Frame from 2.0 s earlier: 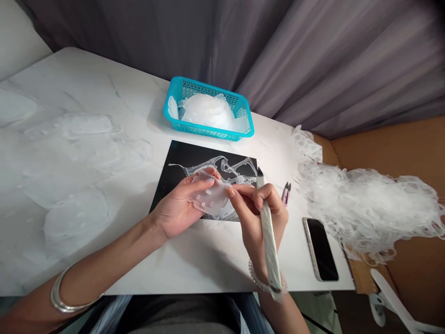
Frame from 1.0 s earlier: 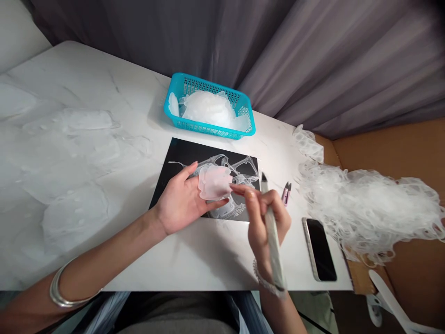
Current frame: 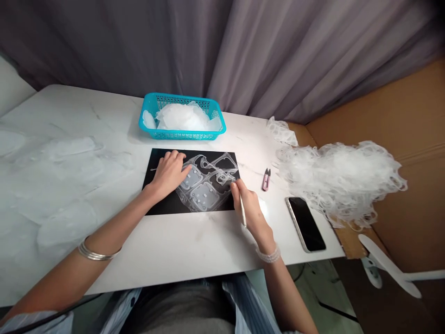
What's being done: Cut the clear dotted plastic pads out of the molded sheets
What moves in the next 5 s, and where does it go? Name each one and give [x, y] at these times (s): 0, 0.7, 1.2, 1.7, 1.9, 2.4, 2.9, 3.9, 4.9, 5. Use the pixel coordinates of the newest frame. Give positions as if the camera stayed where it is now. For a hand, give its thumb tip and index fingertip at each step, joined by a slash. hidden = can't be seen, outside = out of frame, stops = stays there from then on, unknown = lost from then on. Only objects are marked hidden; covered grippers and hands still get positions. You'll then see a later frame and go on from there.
white craft knife: [242, 208] [237, 209] [224, 214] [223, 223] [223, 219] [280, 181] [291, 195] [278, 205] [249, 204] [255, 206]
clear dotted plastic pad: [204, 196] [204, 196] [204, 196] [204, 196] [204, 196] [244, 170] [250, 177] [194, 191] [193, 189] [178, 164]
clear dotted plastic pad: [191, 177] [191, 177] [191, 177] [191, 177] [191, 177] [210, 174] stops
partly cut clear molded sheet: [207, 181] [206, 173] [206, 173] [206, 173] [206, 173] [216, 175] stops
left hand: [190, 165]/[188, 159] [205, 212]/[207, 195] [204, 212]/[209, 196] [203, 211]/[207, 195] [203, 212]/[208, 198] [201, 209]/[208, 196] [199, 194]/[205, 188] [175, 170]/[208, 178] [190, 186]/[202, 181] [177, 159]/[184, 154]
right hand: [233, 185]/[230, 194] [221, 191]/[220, 184] [207, 195]/[203, 197] [212, 200]/[207, 204] [210, 196]/[201, 189] [260, 170]/[260, 163] [274, 177]/[275, 169] [278, 173]/[253, 189] [221, 180]/[234, 193] [231, 178]/[239, 192]

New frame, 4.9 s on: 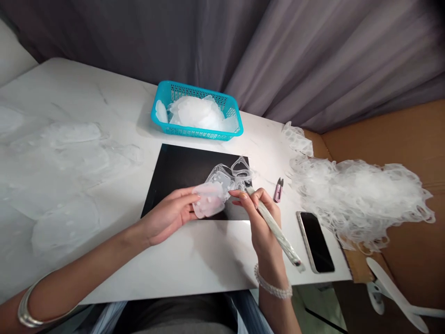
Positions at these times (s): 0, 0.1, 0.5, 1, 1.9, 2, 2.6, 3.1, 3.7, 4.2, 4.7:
white craft knife: [274, 227] [280, 229] [284, 230] [260, 193] [256, 194] [241, 195] [225, 204] [226, 208] [346, 192] [302, 215] [299, 226]
clear dotted plastic pad: [209, 199] [193, 169] hidden hidden hidden hidden hidden hidden hidden hidden hidden
clear dotted plastic pad: [221, 181] [221, 181] [221, 181] [226, 184] [213, 171] [213, 171] [213, 171] [213, 171] [301, 166] [249, 188] [239, 190]
partly cut clear molded sheet: [229, 180] [229, 180] [229, 180] [232, 189] [221, 187] [221, 187] [221, 187] [221, 187] [221, 187] [213, 196] [210, 195]
left hand: [205, 195]/[217, 189] [193, 163]/[200, 156] [205, 146]/[208, 130] [217, 178]/[217, 182] [201, 197]/[210, 187] [207, 201]/[213, 192] [207, 202]/[208, 190] [204, 203]/[209, 192] [205, 199]/[210, 187] [213, 188]/[220, 179] [211, 189]/[224, 183]
right hand: [243, 193]/[255, 210] [254, 193]/[260, 209] [263, 201]/[272, 215] [250, 180]/[255, 184] [244, 172]/[242, 161] [223, 179]/[220, 170] [211, 187]/[204, 185] [213, 188]/[205, 179] [320, 165]/[322, 164] [281, 193]/[279, 186] [271, 201]/[265, 190]

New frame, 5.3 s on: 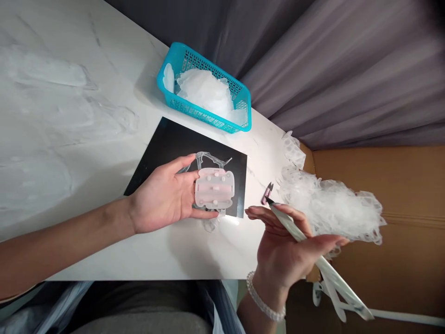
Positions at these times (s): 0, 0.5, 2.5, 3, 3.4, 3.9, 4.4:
white craft knife: [316, 255] [279, 244] [416, 224] [354, 227] [264, 231] [52, 241] hidden
partly cut clear molded sheet: [210, 186] [210, 186] [409, 208] hidden hidden hidden hidden
clear molded sheet of eight pads: hidden hidden hidden hidden outside outside [140, 193]
right hand: [347, 235]/[272, 210] [244, 199]/[257, 220] [411, 215]/[437, 224] unknown

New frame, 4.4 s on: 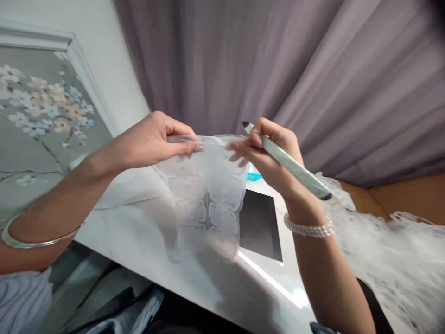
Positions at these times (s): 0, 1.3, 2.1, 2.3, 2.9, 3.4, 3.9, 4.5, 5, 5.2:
white craft knife: [286, 161] [298, 244] [263, 218] [261, 219] [253, 220] [253, 230] [270, 224] [302, 223] [279, 216] [285, 220]
clear dotted plastic pad: hidden [259, 197] [253, 196] [253, 196] [253, 196] [253, 196] [255, 194] [269, 191] [251, 205] [251, 199]
clear molded sheet of eight pads: [207, 197] [226, 213] [220, 220] stops
left hand: [200, 146]/[198, 148] [196, 200]/[215, 201] [242, 215]/[248, 206] [242, 215]/[246, 204] [241, 215]/[246, 205] [241, 213]/[246, 205] [240, 213]/[247, 203] [254, 189]/[258, 201] [259, 203]/[259, 205] [257, 194]/[257, 196]
right hand: [232, 141]/[261, 148] [279, 210]/[270, 209] [250, 201]/[249, 201] [249, 203]/[247, 204] [248, 202]/[244, 205] [250, 210]/[245, 211] [263, 203]/[257, 197] [278, 199]/[274, 194] [264, 198]/[271, 208] [272, 202]/[280, 210]

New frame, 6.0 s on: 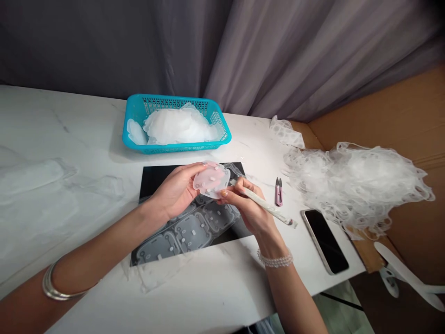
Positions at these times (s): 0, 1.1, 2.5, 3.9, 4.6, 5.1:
white craft knife: [263, 203] [262, 205] [267, 197] [270, 240] [267, 243] [279, 239]
clear dotted plastic pad: [211, 179] [210, 174] [208, 192] [215, 192] stops
pink thread snips: [278, 192] [278, 192] [278, 185] [242, 196] [241, 195] [252, 187]
left hand: [210, 165]/[219, 164] [206, 163]/[212, 161] [219, 181]/[216, 179] [231, 181]/[223, 182] stops
right hand: [223, 190]/[243, 195] [228, 185]/[246, 189] [280, 191]/[282, 188] [242, 198]/[261, 220] [239, 200]/[257, 221] [258, 187]/[271, 212]

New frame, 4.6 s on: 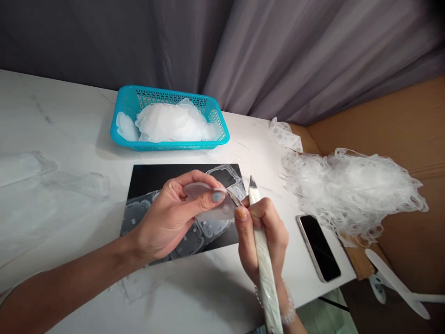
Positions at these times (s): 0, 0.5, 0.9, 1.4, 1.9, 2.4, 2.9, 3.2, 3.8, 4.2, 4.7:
white craft knife: [264, 260] [277, 255] [266, 202] [266, 200] [246, 214] [276, 196] [300, 196] [302, 227] [250, 247] [244, 271] [235, 259]
clear dotted plastic pad: [210, 201] [210, 201] [206, 195] [205, 196] [211, 198] [202, 181] [178, 123] [172, 134] stops
pink thread snips: [238, 203] [250, 194] [269, 187] [269, 189] [281, 201] hidden hidden hidden hidden hidden hidden
left hand: [227, 191]/[218, 191] [225, 188]/[217, 188] [215, 179]/[218, 173] [215, 183]/[216, 175] [217, 185]/[218, 178] [204, 167]/[204, 160] [194, 154]/[201, 135] [217, 222]/[228, 210] [214, 226]/[222, 213] stops
right hand: [235, 208]/[253, 233] [256, 195]/[269, 223] [270, 188]/[271, 191] [270, 186]/[271, 189] [234, 177]/[229, 192] [276, 171]/[264, 175] [305, 173]/[272, 169] [285, 197]/[274, 189] [230, 217]/[226, 218] [232, 226]/[225, 232] [228, 221]/[221, 207]

